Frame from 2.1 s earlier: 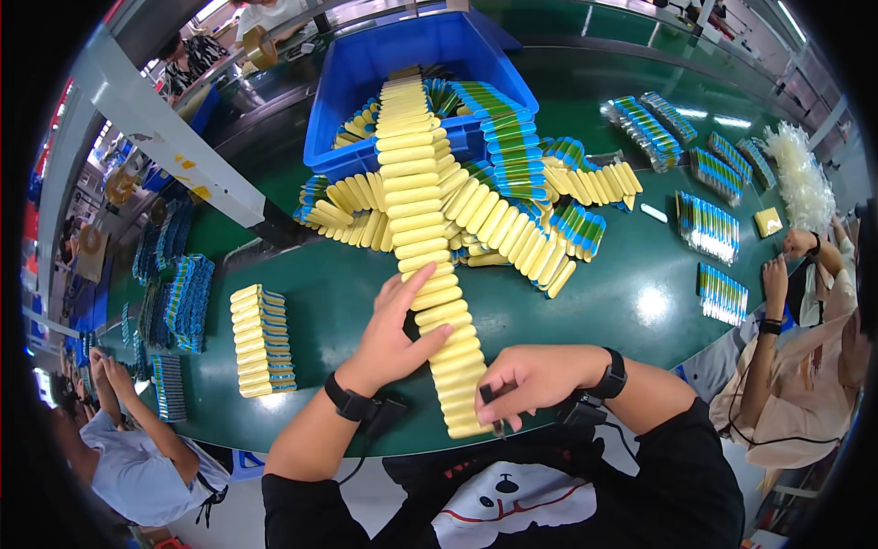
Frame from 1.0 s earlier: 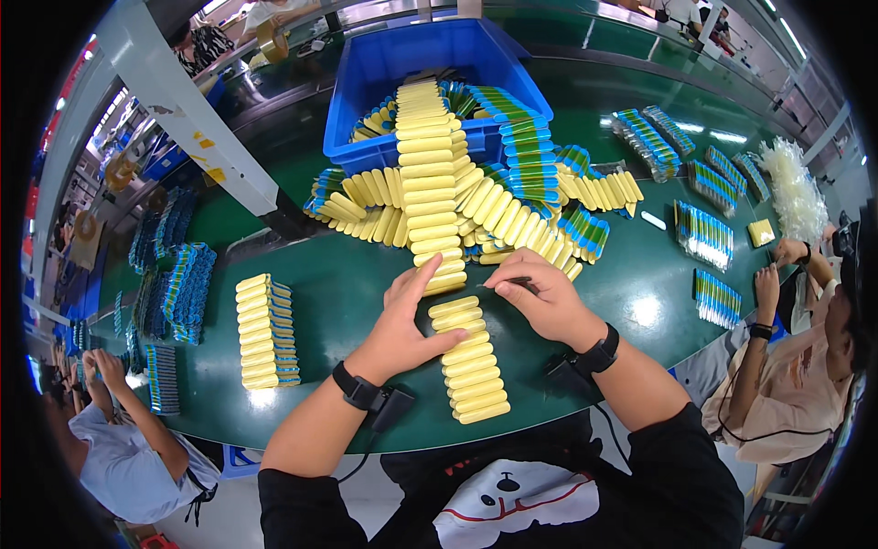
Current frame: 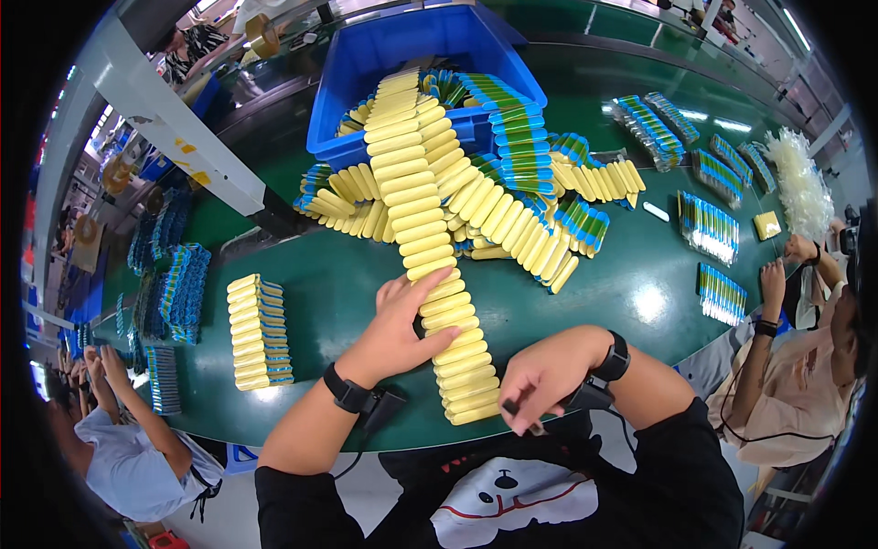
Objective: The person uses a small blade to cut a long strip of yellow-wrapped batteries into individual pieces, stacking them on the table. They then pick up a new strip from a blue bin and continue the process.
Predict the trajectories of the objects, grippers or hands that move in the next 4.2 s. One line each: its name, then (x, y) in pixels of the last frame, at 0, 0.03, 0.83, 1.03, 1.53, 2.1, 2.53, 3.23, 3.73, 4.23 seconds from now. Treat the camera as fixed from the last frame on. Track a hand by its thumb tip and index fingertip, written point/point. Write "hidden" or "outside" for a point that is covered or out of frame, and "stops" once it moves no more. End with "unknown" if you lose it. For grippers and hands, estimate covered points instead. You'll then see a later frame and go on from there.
long strip of yellow-wrapped batteries: (418, 226) (419, 227) (417, 209) (411, 189) (411, 236) (416, 230) (413, 216) (430, 202) (417, 238) (412, 215)
small black blade: (521, 416) (524, 413) (486, 296) (508, 285) (504, 396) (515, 348) (472, 309) (514, 318) (500, 396) (486, 301)
left hand: (454, 338)/(451, 270) (454, 338)/(448, 269) (456, 334)/(430, 254) (454, 342)/(430, 257) (451, 353)/(439, 276) (456, 330)/(441, 260) (458, 331)/(441, 259) (474, 394)/(478, 312) (452, 329)/(439, 268) (459, 334)/(435, 261)
right hand: (518, 431)/(524, 434) (515, 422)/(518, 427) (475, 307)/(466, 297) (493, 295)/(485, 289) (499, 411)/(495, 415) (503, 376)/(496, 381) (457, 320)/(445, 307) (489, 334)/(482, 332) (497, 414)/(499, 418) (468, 311)/(456, 301)

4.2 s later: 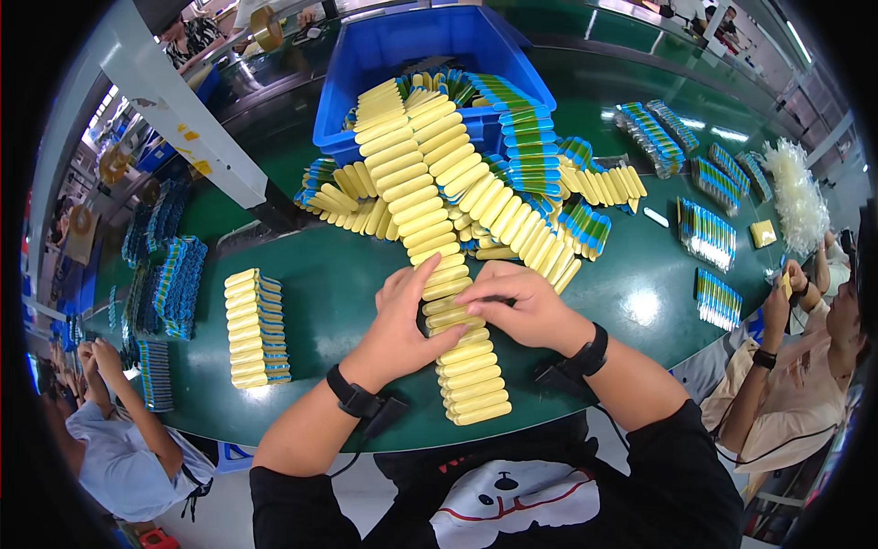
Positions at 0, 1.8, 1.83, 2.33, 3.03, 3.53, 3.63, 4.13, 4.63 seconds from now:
long strip of yellow-wrapped batteries: (416, 213) (423, 213) (423, 212) (417, 207) (424, 234) (420, 208) (421, 209) (411, 204) (425, 233)
small black blade: (490, 301) (483, 303) (479, 304) (518, 292) (509, 397) (483, 305) (481, 302) (515, 290) (517, 393)
left hand: (461, 333)/(437, 260) (454, 339)/(447, 270) (455, 339)/(447, 270) (457, 352)/(453, 276) (460, 327)/(455, 263) (466, 331)/(460, 263) (467, 330)/(460, 263) (469, 361)/(469, 281) (448, 320)/(439, 256)
right hand: (471, 311)/(459, 300) (470, 311)/(460, 298) (465, 314)/(455, 301) (495, 304)/(484, 298) (511, 418)/(505, 420) (468, 312)/(455, 303) (466, 313)/(453, 304) (496, 311)/(486, 307) (514, 416)/(504, 418)

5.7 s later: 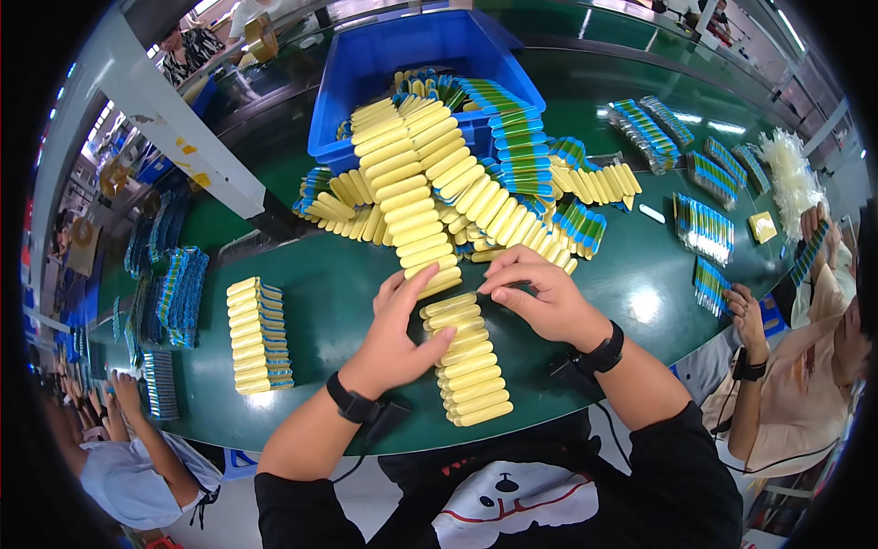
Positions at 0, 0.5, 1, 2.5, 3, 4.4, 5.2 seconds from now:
long strip of yellow-wrapped batteries: (406, 203) (422, 242) (426, 225) (435, 212) (432, 240) (430, 241) (427, 217)
small black blade: (510, 287) (517, 381) (520, 288) (519, 306) (510, 385) (520, 365) (488, 303)
left hand: (458, 341)/(442, 271) (450, 330)/(426, 258) (459, 336)/(440, 270) (471, 392)/(477, 307) (455, 335)/(436, 275) (455, 367)/(446, 282) (455, 337)/(439, 263)
right hand: (493, 300)/(485, 293) (509, 398)/(501, 402) (497, 321)/(488, 322) (498, 322)/(488, 324) (506, 407)/(510, 412) (512, 386)/(509, 392) (469, 313)/(457, 302)

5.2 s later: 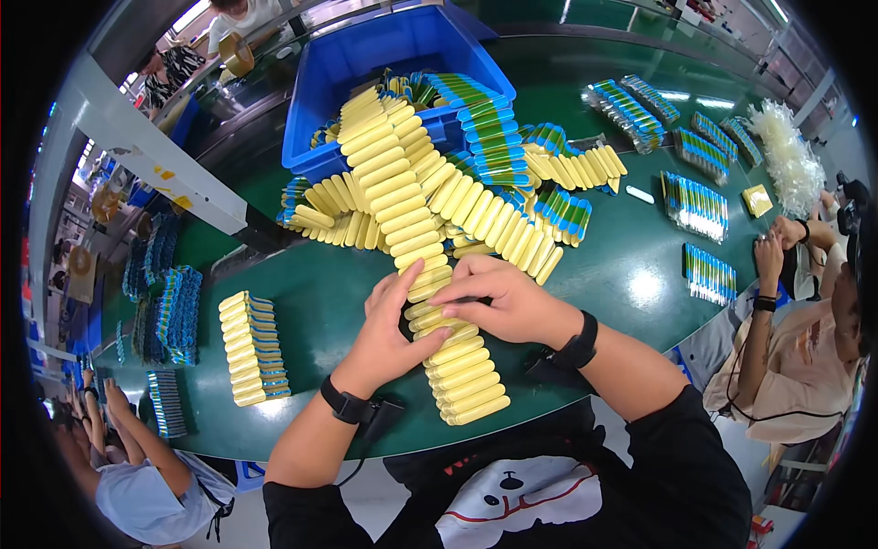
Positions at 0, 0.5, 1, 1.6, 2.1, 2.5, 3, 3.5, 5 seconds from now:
long strip of yellow-wrapped batteries: (403, 220) (398, 206) (406, 241) (407, 219) (391, 202) (410, 243) (419, 247) (406, 222) (400, 224)
small black blade: (469, 301) (498, 276) (493, 374) (491, 286) (496, 272) (504, 336) (518, 384) (467, 299) (471, 303)
left hand: (442, 336)/(419, 264) (449, 362)/(428, 274) (441, 336)/(416, 265) (447, 336)/(418, 269) (444, 337)/(416, 267) (454, 378)/(436, 290) (443, 337)/(427, 283) (445, 339)/(420, 270) (450, 338)/(435, 266)
right hand: (451, 312)/(437, 302) (478, 290)/(470, 287) (490, 392)/(491, 396) (467, 307)/(460, 305) (474, 288)/(466, 280) (495, 368)/(492, 371) (513, 398)/(516, 400) (453, 312)/(441, 301) (455, 316)/(442, 305)

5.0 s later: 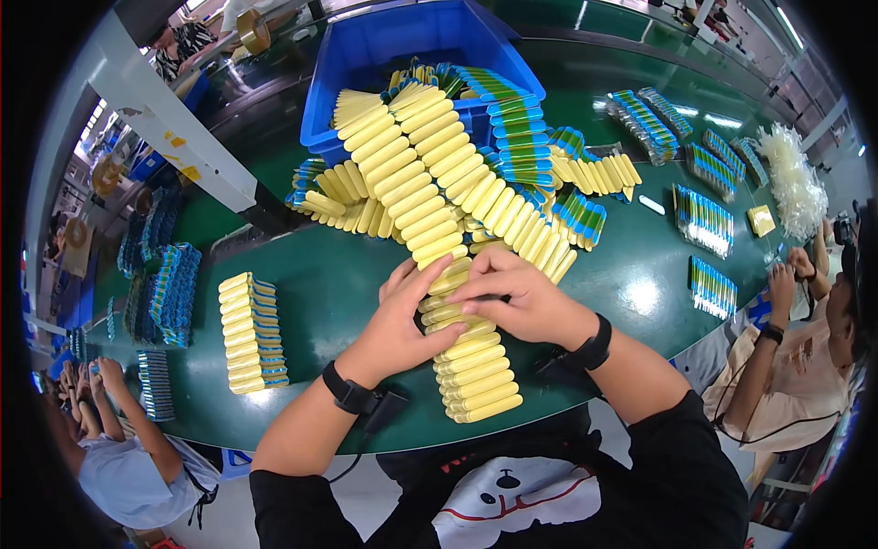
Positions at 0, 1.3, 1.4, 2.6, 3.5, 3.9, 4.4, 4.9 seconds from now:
long strip of yellow-wrapped batteries: (418, 213) (406, 209) (409, 213) (406, 212) (431, 227) (419, 247) (412, 227) (394, 201)
small black blade: (487, 298) (514, 329) (516, 334) (499, 281) (520, 337) (503, 387) (492, 293) (493, 285)
left hand: (461, 332)/(451, 258) (468, 399)/(466, 314) (468, 403)/(468, 318) (450, 334)/(423, 260) (468, 398)/(461, 316) (446, 333)/(427, 264) stops
right hand: (470, 310)/(458, 298) (489, 355)/(485, 353) (491, 358)/(487, 356) (477, 304)/(467, 299) (504, 368)/(497, 366) (500, 409)/(497, 412) (474, 304)/(462, 294) (477, 297)/(468, 288)

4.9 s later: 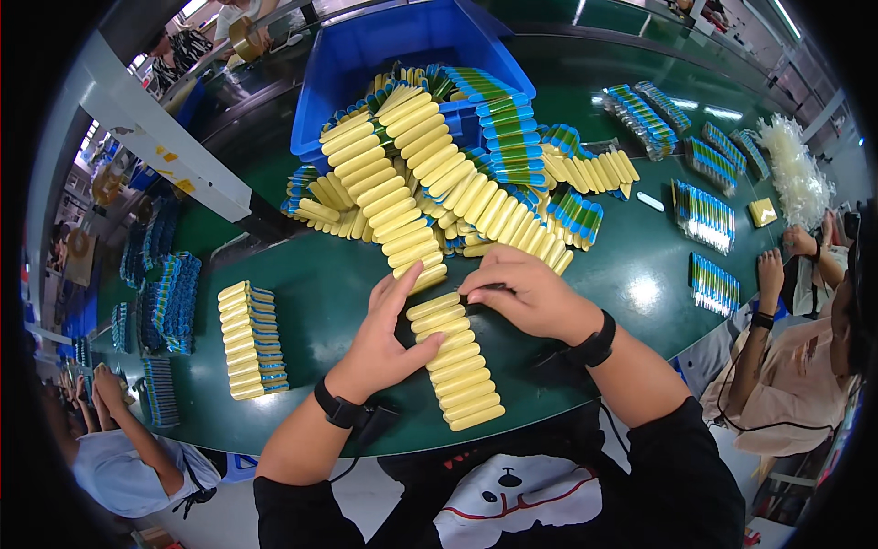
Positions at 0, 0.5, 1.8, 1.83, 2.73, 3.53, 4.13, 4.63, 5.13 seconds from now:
long strip of yellow-wrapped batteries: (387, 206) (454, 316) (431, 286) (430, 286) (462, 346) (523, 469) (493, 436) (485, 428) (478, 420)
small black blade: (487, 288) (497, 350) (476, 303) (478, 298) (501, 384) (574, 441) (546, 425) (531, 424) (529, 422)
left hand: (440, 341)/(419, 264) (463, 400)/(451, 311) (437, 335)/(410, 270) (436, 335)/(409, 270) (443, 356)/(430, 304) (474, 463)/(508, 380) (465, 427)/(462, 384) (461, 417)/(434, 402) (451, 409)/(426, 383)
right hand: (471, 301)/(462, 293) (487, 367)/(482, 373) (460, 313)/(448, 303) (466, 309)/(456, 299) (493, 404)/(495, 409) (584, 470)/(583, 457) (548, 456)/(557, 449) (534, 459)/(541, 451) (532, 456)/(542, 451)

